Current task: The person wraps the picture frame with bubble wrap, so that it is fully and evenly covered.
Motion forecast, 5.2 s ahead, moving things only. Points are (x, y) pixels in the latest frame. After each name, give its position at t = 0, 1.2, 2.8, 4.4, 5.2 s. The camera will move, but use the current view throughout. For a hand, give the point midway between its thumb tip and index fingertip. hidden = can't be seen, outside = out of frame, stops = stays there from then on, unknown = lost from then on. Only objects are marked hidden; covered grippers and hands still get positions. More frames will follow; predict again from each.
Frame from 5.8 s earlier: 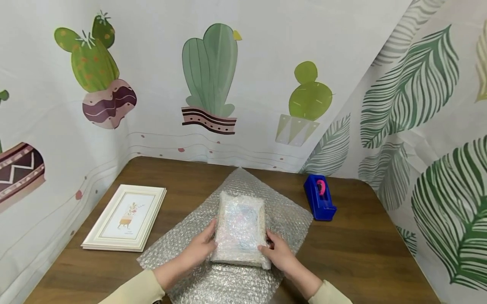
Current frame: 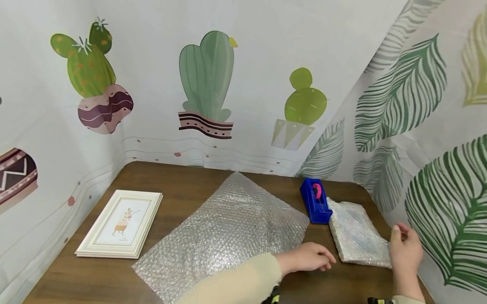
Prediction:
left hand: (333, 266) (197, 268) (188, 230) (86, 225) unknown
right hand: (394, 225) (270, 260) (269, 237) (155, 230) (147, 233)

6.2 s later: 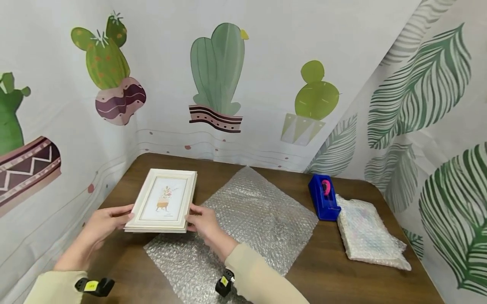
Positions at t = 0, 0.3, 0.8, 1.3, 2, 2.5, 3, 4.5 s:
white picture frame: (163, 200) (181, 201) (204, 201) (218, 201) (239, 210) (243, 216) (243, 217) (243, 221)
left hand: (133, 210) (154, 213) (178, 212) (194, 210) (216, 221) (222, 225) (222, 226) (221, 231)
right hand: (186, 211) (204, 212) (227, 215) (242, 216) (264, 226) (267, 231) (267, 231) (268, 236)

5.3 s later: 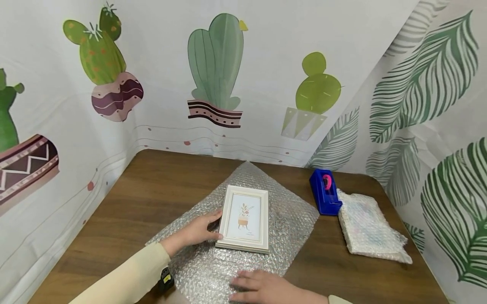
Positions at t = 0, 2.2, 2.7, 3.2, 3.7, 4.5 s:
bubble wrap sheet: (237, 234) (240, 218) stops
right hand: outside (243, 219) (242, 217) (241, 218) (245, 220) (248, 238)

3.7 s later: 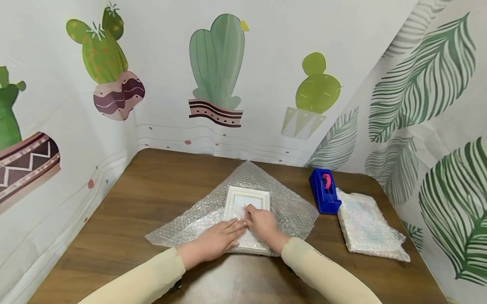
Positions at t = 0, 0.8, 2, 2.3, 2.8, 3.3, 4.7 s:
right hand: (245, 218) (248, 236) (249, 221) (263, 175) (266, 170) (252, 178) (242, 214)

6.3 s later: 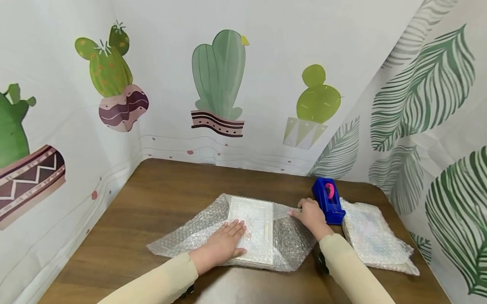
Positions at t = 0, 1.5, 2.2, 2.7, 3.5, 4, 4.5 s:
bubble wrap sheet: (243, 232) (242, 232) (234, 232) stops
left hand: (246, 240) (261, 241) (261, 240) (258, 244) (255, 246) (255, 246) (249, 235)
right hand: (295, 212) (288, 198) (268, 194) (253, 204) (249, 222) (249, 216) (250, 216)

